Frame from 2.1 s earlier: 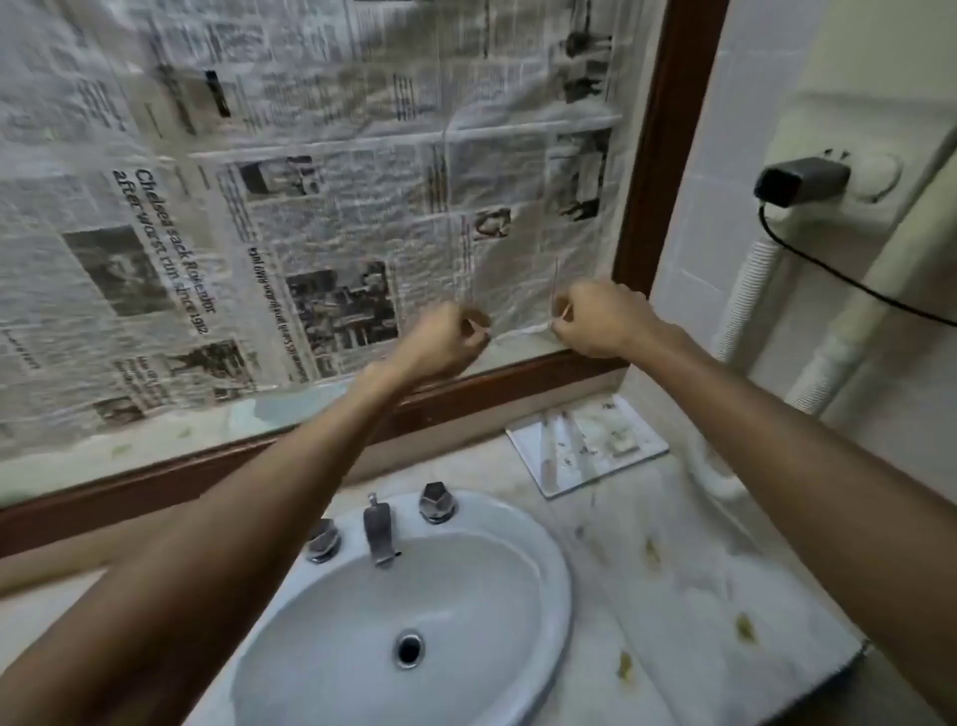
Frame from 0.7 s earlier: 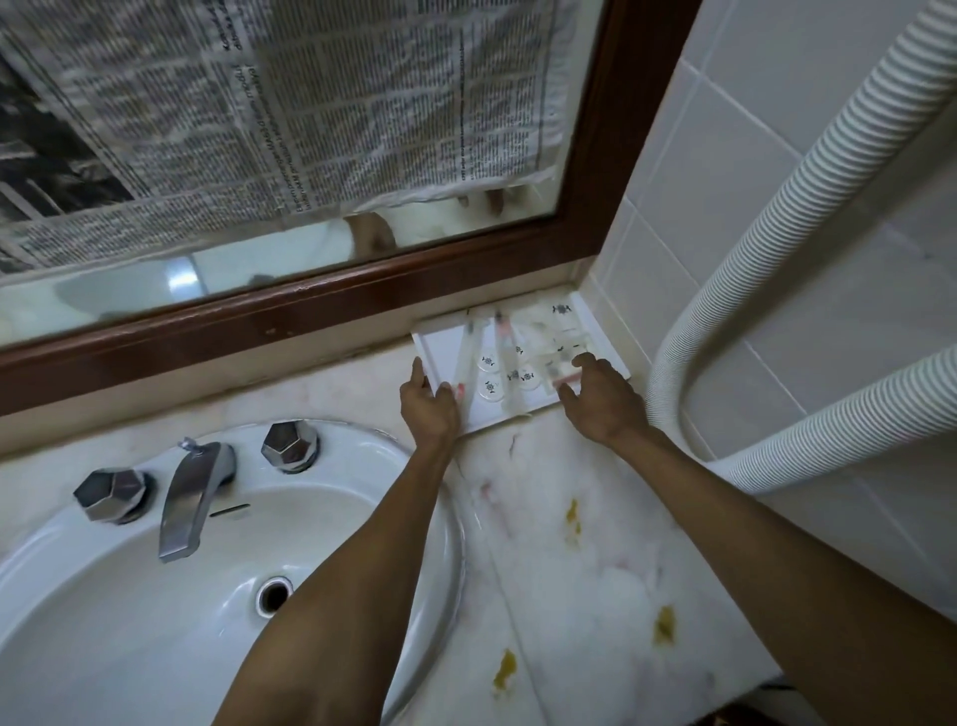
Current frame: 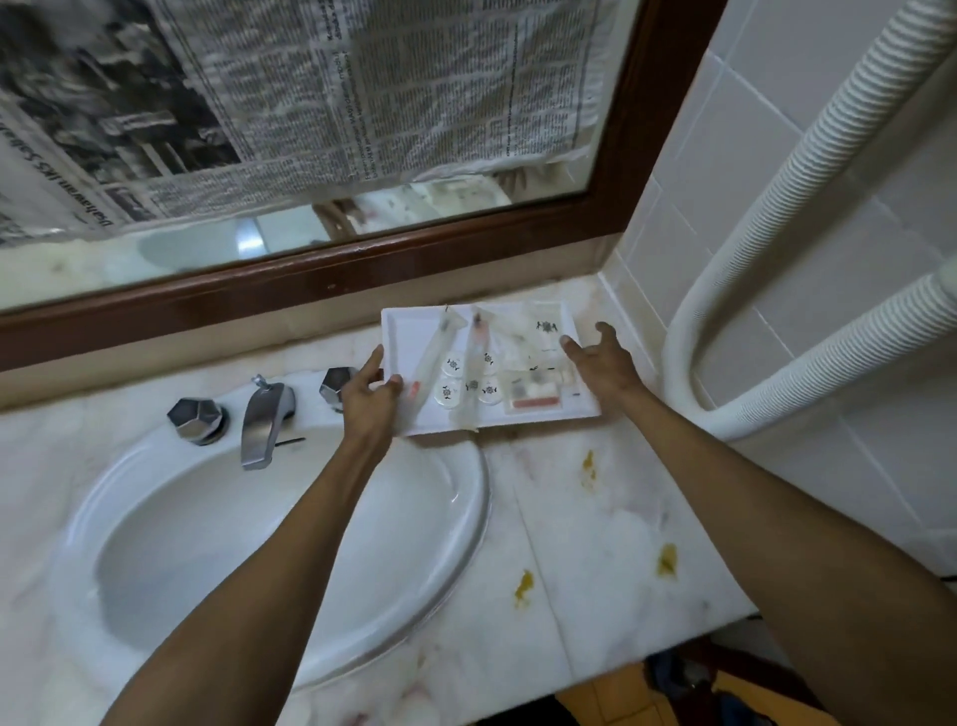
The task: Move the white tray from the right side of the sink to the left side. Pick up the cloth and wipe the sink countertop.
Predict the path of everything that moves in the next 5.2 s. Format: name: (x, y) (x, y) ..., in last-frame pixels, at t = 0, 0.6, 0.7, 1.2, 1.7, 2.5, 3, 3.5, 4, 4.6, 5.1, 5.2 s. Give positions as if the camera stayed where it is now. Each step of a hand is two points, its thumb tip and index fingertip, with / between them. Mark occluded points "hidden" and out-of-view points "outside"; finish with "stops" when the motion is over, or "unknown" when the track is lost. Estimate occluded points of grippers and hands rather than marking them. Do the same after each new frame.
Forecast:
white tray with toiletries: (486, 367) (281, 439) (211, 474) outside outside outside outside outside outside outside outside outside
left hand: (395, 382)/(380, 354) (128, 494)/(112, 458) (39, 555)/outside outside outside outside outside outside outside outside outside outside
right hand: (563, 338)/(598, 326) (342, 424)/(386, 375) (267, 468)/(318, 406) outside outside outside outside outside outside outside outside outside

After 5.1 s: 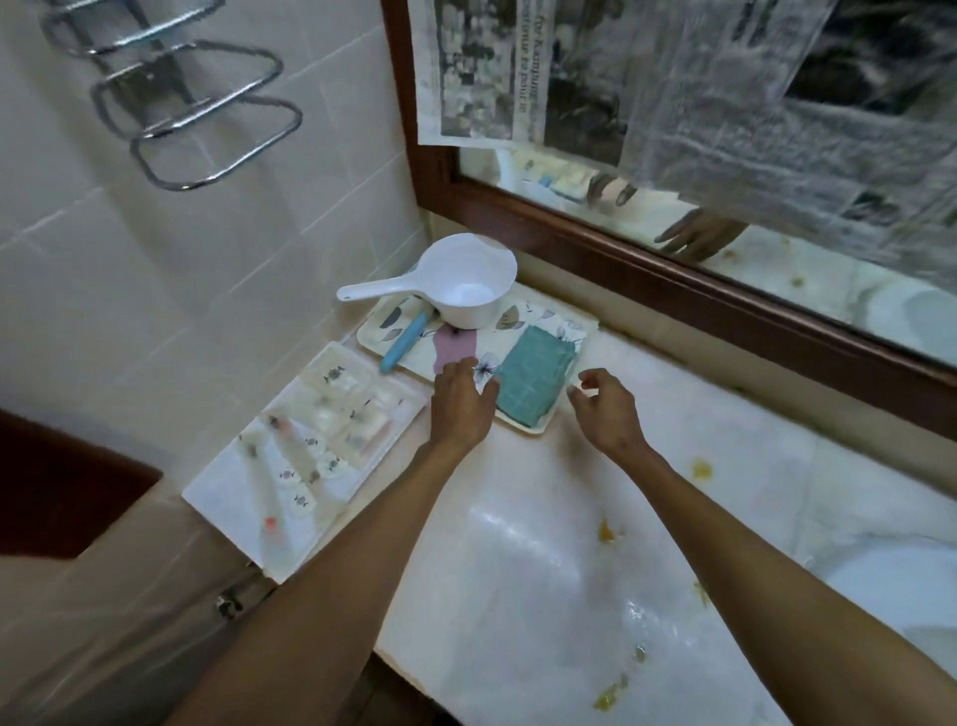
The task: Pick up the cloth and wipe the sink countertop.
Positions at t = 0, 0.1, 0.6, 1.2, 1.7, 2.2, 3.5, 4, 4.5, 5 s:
teal cleaning cloth: (532, 374) (532, 374) (539, 372) (560, 355) (665, 402) (638, 394) (701, 419) (761, 476) (765, 528) (779, 505)
left hand: (493, 380)/(474, 364) (509, 374)/(482, 349) (535, 371)/(520, 356) (565, 352)/(560, 309) (665, 393)/(658, 358) (664, 418)/(664, 384) (728, 433)/(731, 403) (783, 502)/(803, 481) (791, 567)/(816, 546) (807, 543)/(830, 521)
right hand: (572, 390)/(580, 379) (577, 384)/(586, 371) (573, 376)/(568, 380) (623, 369)/(630, 367) (761, 438)/(767, 430) (768, 458)/(773, 439) (873, 532)/(884, 525) (895, 537)/(888, 526) (894, 538)/(883, 531) (894, 539)/(894, 529)

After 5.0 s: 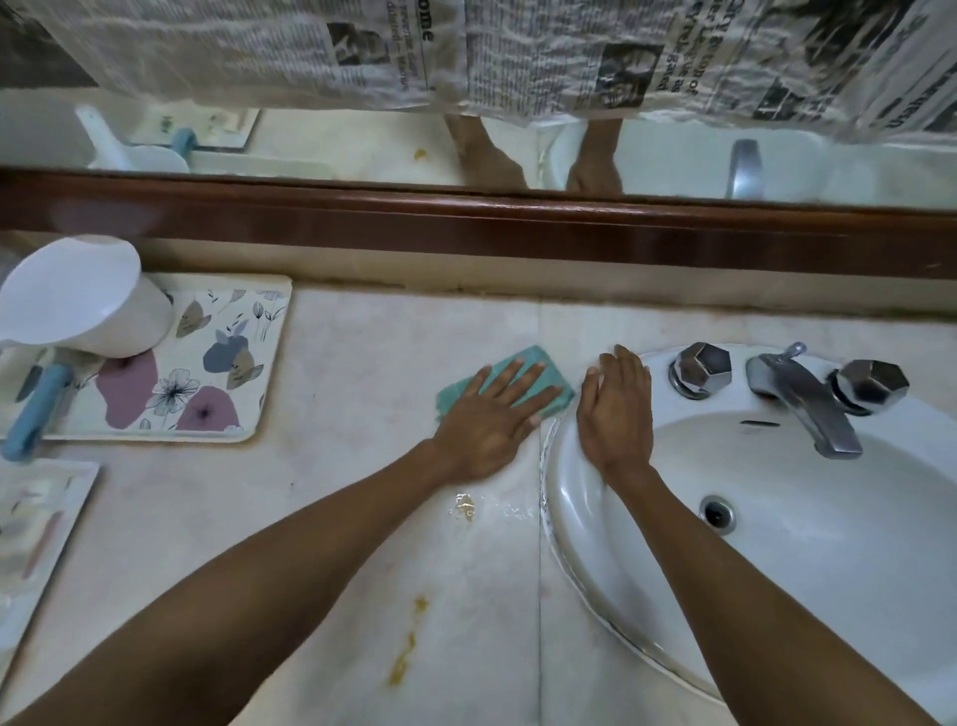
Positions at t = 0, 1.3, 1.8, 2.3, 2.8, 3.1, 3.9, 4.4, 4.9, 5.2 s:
teal cleaning cloth: (505, 391) (350, 424) (305, 492) (158, 532) (78, 619) (124, 723) (277, 635) (312, 660) outside (381, 526)
left hand: (536, 414)/(554, 382) (380, 440)/(392, 401) (346, 508)/(347, 461) (199, 529)/(199, 483) (123, 617)/(126, 564) outside/(190, 678) (321, 624)/(308, 573) (356, 666)/(355, 605) outside/(423, 681) (413, 509)/(402, 470)
right hand: (601, 373)/(607, 361) (468, 400)/(484, 373) (410, 451)/(433, 413) (321, 499)/(343, 449) (284, 522)/(307, 471) (290, 527)/(309, 475) (551, 557)/(554, 512) (583, 586)/(576, 530) (605, 579)/(598, 536) (613, 552)/(605, 522)

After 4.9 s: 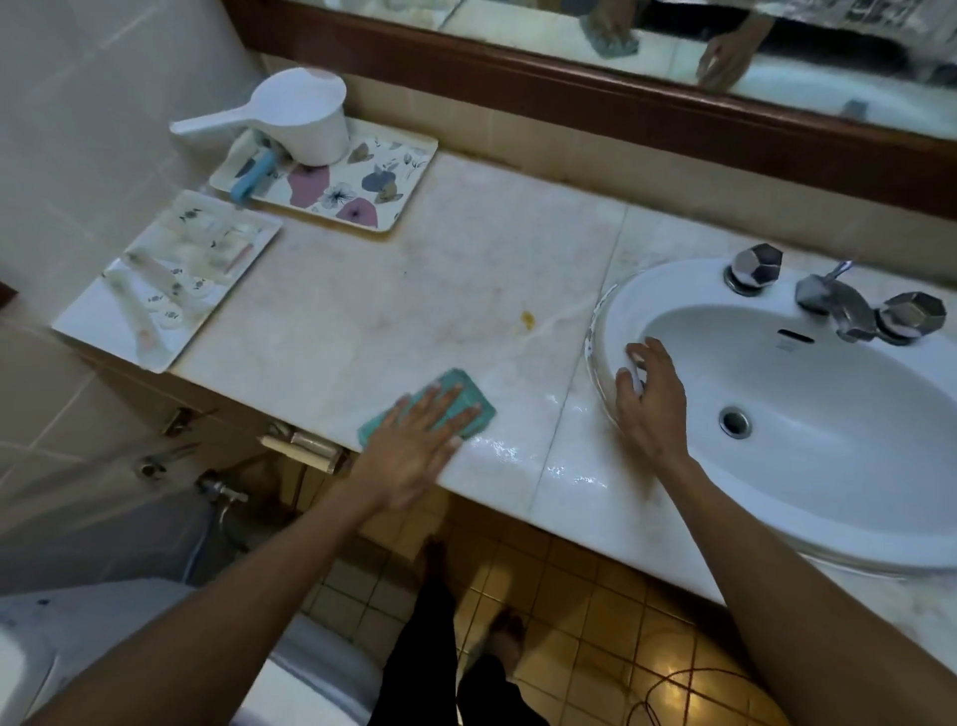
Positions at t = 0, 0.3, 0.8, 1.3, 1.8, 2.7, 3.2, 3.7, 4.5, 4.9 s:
teal cleaning cloth: (431, 413) (464, 310) (469, 294) (520, 385) (529, 353) (589, 471) (762, 599) outside outside outside
left hand: (453, 435)/(470, 401) (492, 298)/(489, 277) (494, 304)/(505, 280) (542, 414)/(566, 386) (559, 372)/(566, 342) (626, 475)/(611, 431) (821, 592)/(765, 546) outside outside outside
right hand: (627, 370)/(629, 348) (639, 357)/(637, 349) (637, 351)/(639, 350) (631, 351)/(639, 354) (632, 353)/(637, 357) (744, 502)/(735, 483) outside/(927, 568) outside outside outside

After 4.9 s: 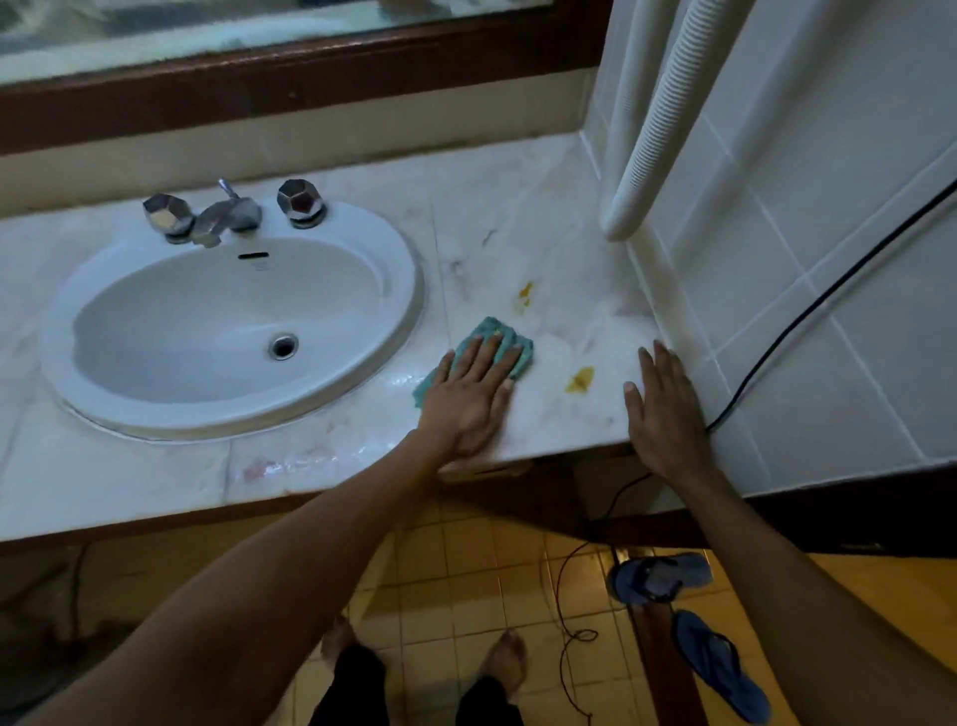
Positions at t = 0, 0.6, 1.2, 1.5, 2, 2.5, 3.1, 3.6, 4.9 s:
teal cleaning cloth: (477, 364) (506, 350) (542, 336) (567, 394) (510, 287) (501, 253) (536, 272) (482, 278) (472, 165)
left hand: (505, 380)/(511, 342) (536, 370)/(548, 335) (571, 358)/(581, 325) (592, 424)/(616, 391) (543, 292)/(535, 261) (530, 267)/(534, 239) (552, 288)/(574, 268) (503, 293)/(518, 265) (498, 167)/(497, 147)
right hand: (630, 386)/(644, 355) (678, 364)/(665, 352) (680, 378)/(670, 367) (671, 374)/(662, 362) (618, 324)/(618, 319) (624, 305)/(623, 309) (617, 309)/(623, 307) (571, 282)/(587, 273) (536, 207)/(555, 188)

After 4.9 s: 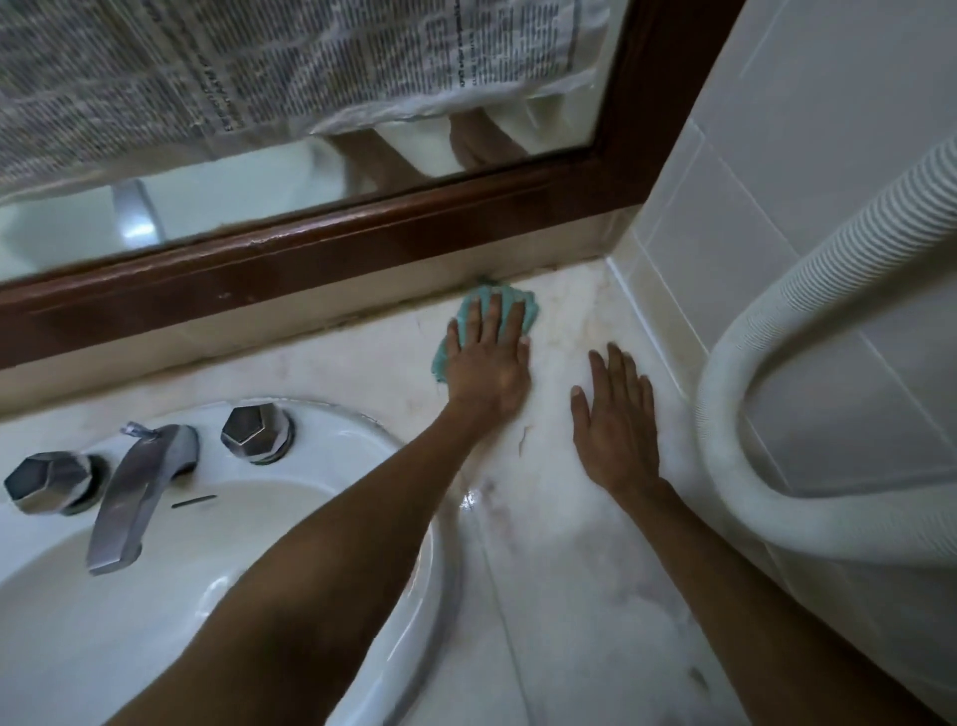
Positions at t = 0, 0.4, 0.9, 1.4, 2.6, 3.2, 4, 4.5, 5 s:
teal cleaning cloth: (486, 331) (509, 310) (587, 350) (592, 348) (460, 714) outside outside outside outside
left hand: (524, 338)/(515, 302) (547, 314)/(540, 278) (611, 373)/(631, 344) (616, 373)/(637, 346) outside/(511, 677) outside outside outside outside
right hand: (582, 390)/(600, 355) (610, 399)/(630, 364) (648, 405)/(661, 389) (650, 415)/(663, 397) (567, 601)/(567, 558) outside outside outside outside

